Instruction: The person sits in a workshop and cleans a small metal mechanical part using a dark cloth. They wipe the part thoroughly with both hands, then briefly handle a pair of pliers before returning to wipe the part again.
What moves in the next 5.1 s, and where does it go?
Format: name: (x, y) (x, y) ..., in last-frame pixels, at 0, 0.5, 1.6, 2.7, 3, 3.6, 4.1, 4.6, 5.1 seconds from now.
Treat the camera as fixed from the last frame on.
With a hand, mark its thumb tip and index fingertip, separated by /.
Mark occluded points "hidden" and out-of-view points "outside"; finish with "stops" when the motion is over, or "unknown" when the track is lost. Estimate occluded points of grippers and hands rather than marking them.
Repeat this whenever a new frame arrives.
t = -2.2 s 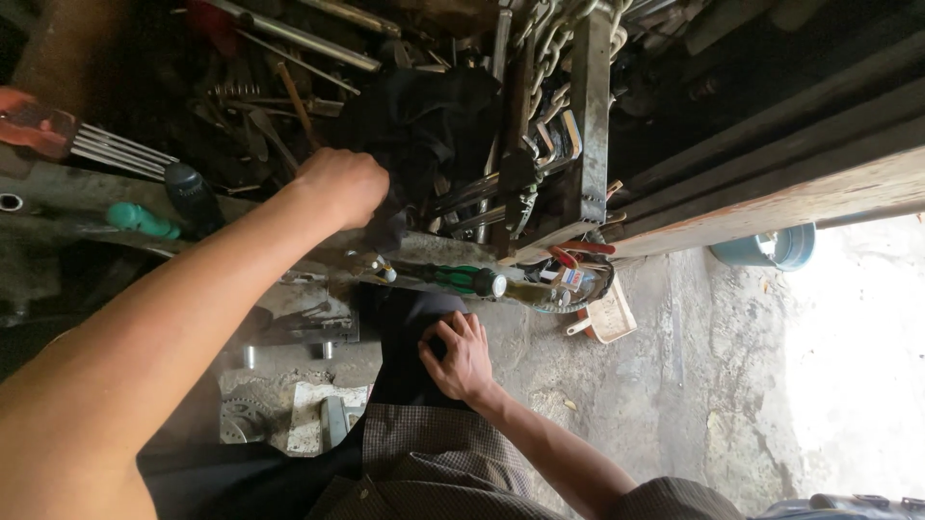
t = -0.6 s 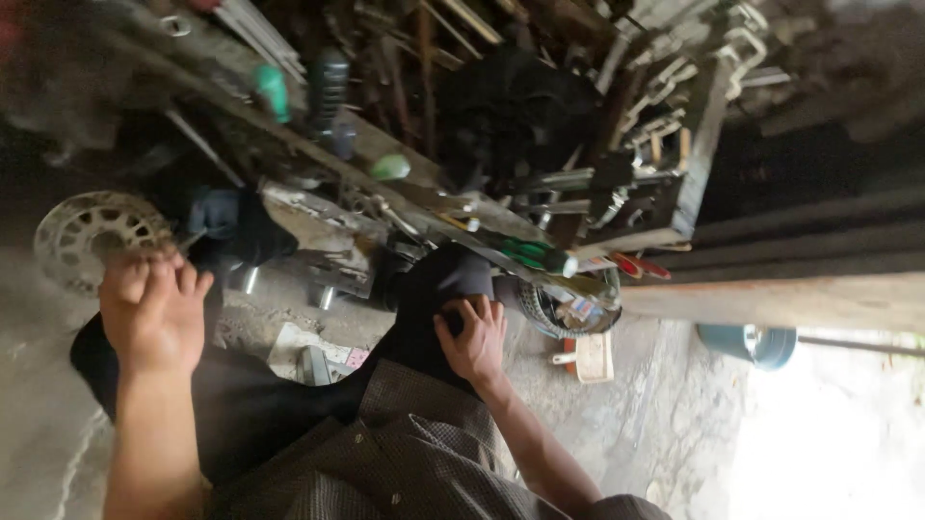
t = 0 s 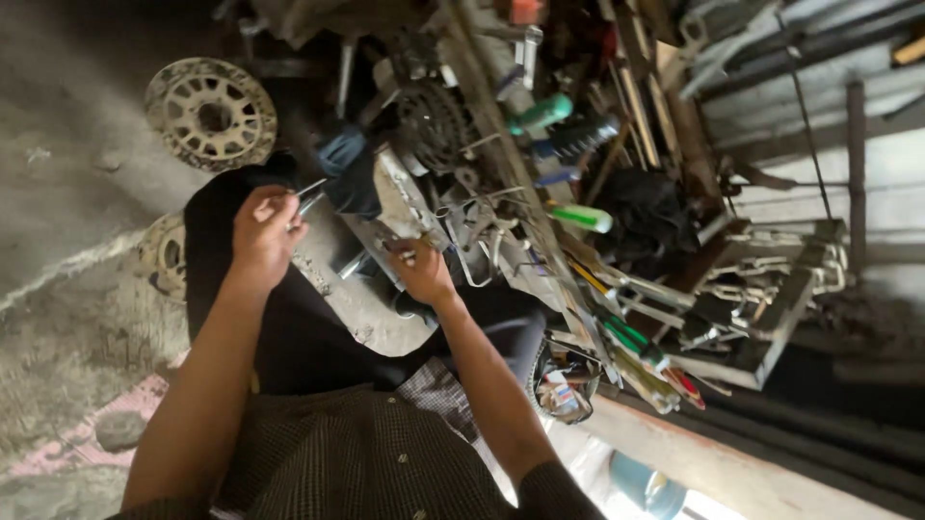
dark blue cloth: (348, 169) (360, 181) (353, 184) (426, 339) (424, 326) (423, 326) (408, 326) (407, 327) (401, 310)
small thin metal part: (308, 192) (299, 185) (335, 214) hidden hidden (393, 299) (406, 307) (393, 304) hidden
left hand: (291, 201)/(282, 196) (282, 202)/(283, 199) (343, 221)/(346, 215) (433, 340)/(428, 334) (413, 329)/(409, 322) (405, 307)/(398, 299) (404, 317)/(412, 305) (398, 315)/(398, 302) (387, 311)/(389, 300)
right hand: (391, 257)/(395, 245) (382, 181)/(386, 171) (394, 205)/(387, 190) (460, 315)/(444, 296) (439, 328)/(427, 319) (450, 314)/(422, 300) (409, 314)/(399, 304) (406, 322)/(395, 306) (404, 316)/(392, 298)

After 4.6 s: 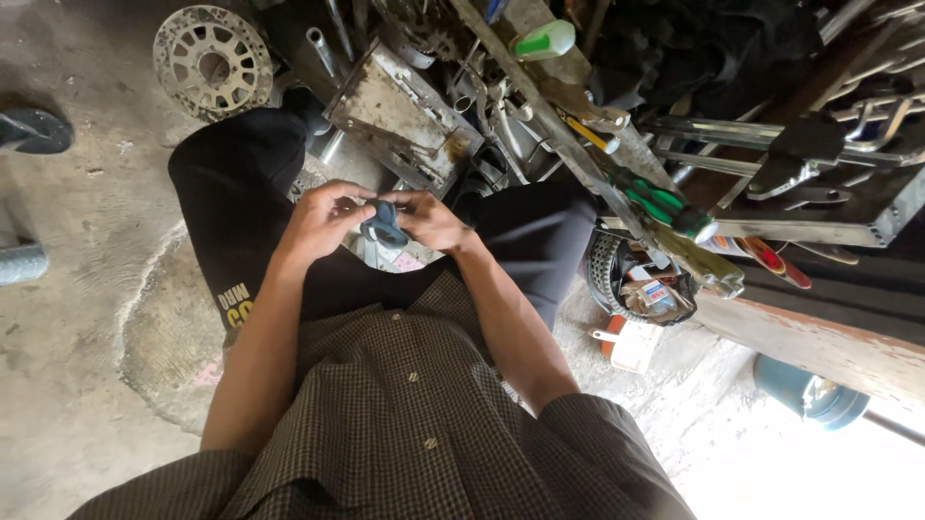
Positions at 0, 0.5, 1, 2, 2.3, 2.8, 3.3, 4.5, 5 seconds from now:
dark blue cloth: (383, 224) (383, 212) (387, 197) (370, 183) (370, 195) (373, 215) (360, 223) (397, 206) (383, 204)
small thin metal part: (364, 202) hidden hidden (360, 182) (358, 189) hidden hidden (341, 189) (363, 207)
left hand: (372, 213)/(370, 199) (366, 213)/(367, 202) (375, 200)/(371, 197) (355, 182)/(350, 179) (355, 187)/(354, 190) (371, 200)/(369, 189) (356, 206)/(351, 200) (328, 181)/(329, 176) (365, 213)/(361, 200)
right hand: (385, 220)/(374, 207) (390, 218)/(378, 202) (390, 202)/(384, 193) (371, 202)/(364, 189) (374, 197)/(368, 183) (377, 202)/(361, 200) (364, 225)/(353, 219) (398, 189)/(385, 182) (379, 215)/(375, 206)

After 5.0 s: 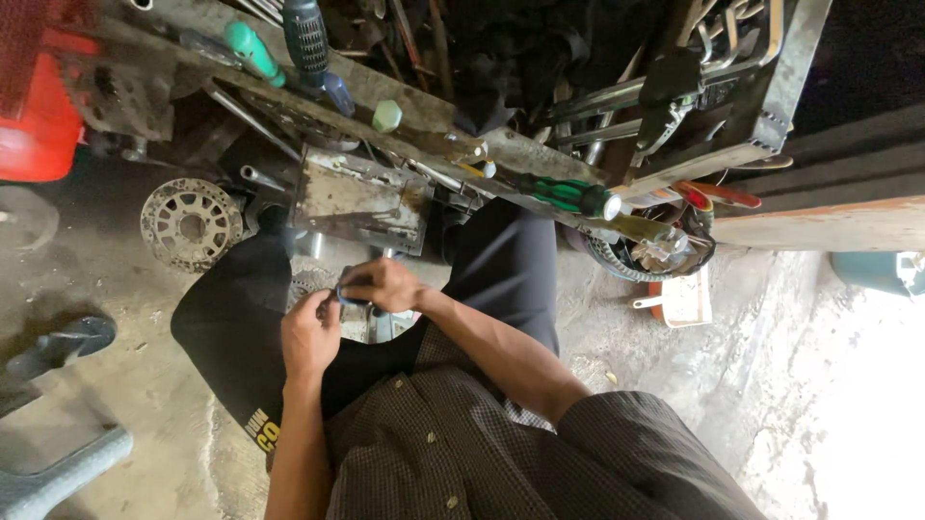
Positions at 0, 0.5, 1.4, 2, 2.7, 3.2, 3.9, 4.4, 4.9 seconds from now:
dark blue cloth: (348, 286) (389, 266) (351, 279) (343, 282) (344, 275) (346, 308) (338, 286) (337, 286) (348, 271)
left hand: (336, 301)/(329, 291) (348, 297)/(339, 292) (343, 296)/(345, 295) (315, 303)/(322, 300) (330, 306)/(334, 305) (335, 299)/(327, 293) (322, 299)/(319, 293) (325, 303)/(320, 297) (350, 302)/(349, 299)
right hand: (347, 298)/(343, 290) (353, 307)/(330, 288) (351, 282)/(335, 250) (344, 274)/(338, 257) (343, 302)/(337, 293) (341, 325)/(320, 281) (339, 290)/(334, 242) (344, 280)/(334, 248) (347, 283)/(339, 256)

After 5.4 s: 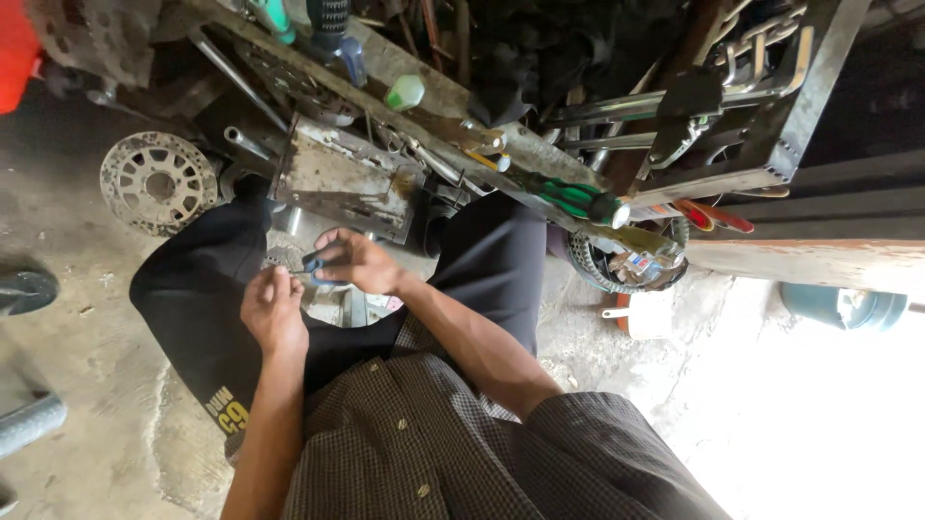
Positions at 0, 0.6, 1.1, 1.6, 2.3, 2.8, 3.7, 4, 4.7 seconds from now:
dark blue cloth: (317, 264) (320, 250) (326, 263) (337, 235) (334, 250) (332, 258) (328, 265) (332, 243) (328, 249)
small thin metal part: (296, 273) hidden hidden (300, 259) (321, 247) (318, 255) (313, 270) (293, 278) (313, 258)
left hand: (283, 270)/(280, 267) (291, 259)/(287, 252) (262, 261)/(264, 259) (286, 255)/(280, 253) (333, 272)/(326, 267) (325, 267)/(318, 263) (305, 273)/(305, 265) (294, 278)/(296, 271) (313, 265)/(299, 250)
right hand: (321, 275)/(315, 249) (331, 265)/(328, 238) (344, 242)/(332, 227) (342, 245)/(332, 222) (336, 251)/(334, 221) (334, 258)/(336, 210) (332, 256)/(328, 208) (337, 242)/(336, 200) (328, 264)/(323, 223)

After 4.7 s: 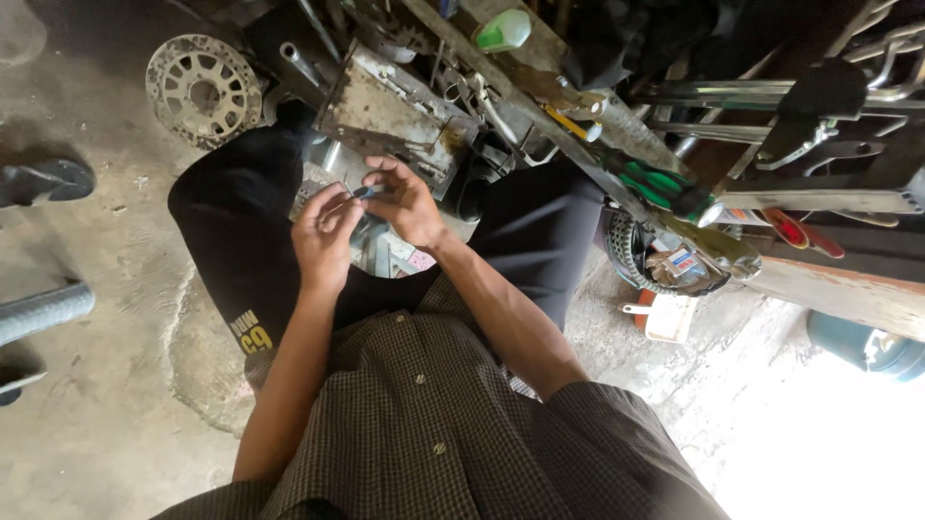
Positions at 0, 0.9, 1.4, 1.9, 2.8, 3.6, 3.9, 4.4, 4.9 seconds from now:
dark blue cloth: (370, 192) (358, 195) (385, 171) (378, 201) (364, 205) (363, 202) (362, 197) (363, 240) (350, 224)
small thin metal part: (354, 199) (354, 196) (354, 194) (358, 208) (358, 218) (356, 217) (355, 216) hidden hidden
left hand: (353, 207)/(341, 188) (343, 200)/(337, 196) (355, 208)/(340, 190) (364, 218)/(353, 199) (356, 227)/(347, 206) (344, 205)/(343, 202) (365, 225)/(354, 214) (348, 196)/(346, 200) (337, 189)/(338, 194)
right hand: (367, 207)/(369, 163) (360, 212)/(367, 159) (377, 189)/(399, 130) (399, 207)/(374, 151) (367, 200)/(362, 210) (373, 200)/(375, 207) (379, 198)/(383, 206) (358, 239)/(369, 233) (358, 229)/(357, 227)

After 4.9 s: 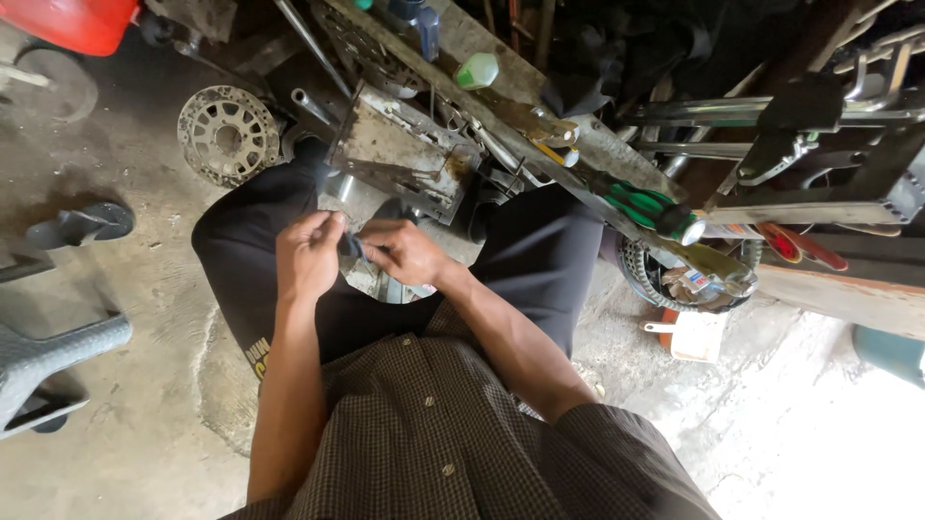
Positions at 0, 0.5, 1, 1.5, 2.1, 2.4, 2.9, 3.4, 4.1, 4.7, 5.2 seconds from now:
dark blue cloth: (354, 247) (367, 254) (370, 240) (366, 220) (379, 210) (390, 213) (381, 201) (379, 235) (372, 236) stops
small thin metal part: hidden hidden hidden hidden hidden (373, 216) (357, 221) (366, 235) hidden hidden hidden
left hand: (341, 215)/(344, 220) (314, 206)/(318, 218) (363, 209)/(358, 218) (349, 207)/(354, 203) (370, 228)/(368, 221) (372, 231)/(370, 219) (358, 230)/(345, 211) (371, 239)/(363, 231) (354, 232)/(360, 225) (360, 237)/(358, 228) (353, 239)/(351, 232)
right hand: (361, 252)/(361, 250) (375, 256)/(371, 253) (369, 251)/(364, 236) (366, 224)/(360, 222) (382, 219)/(375, 213) (396, 200)/(388, 200) (379, 218)/(375, 202) (378, 243)/(372, 230) (377, 244)/(371, 234) (374, 244)/(372, 234) (371, 236)/(370, 222)

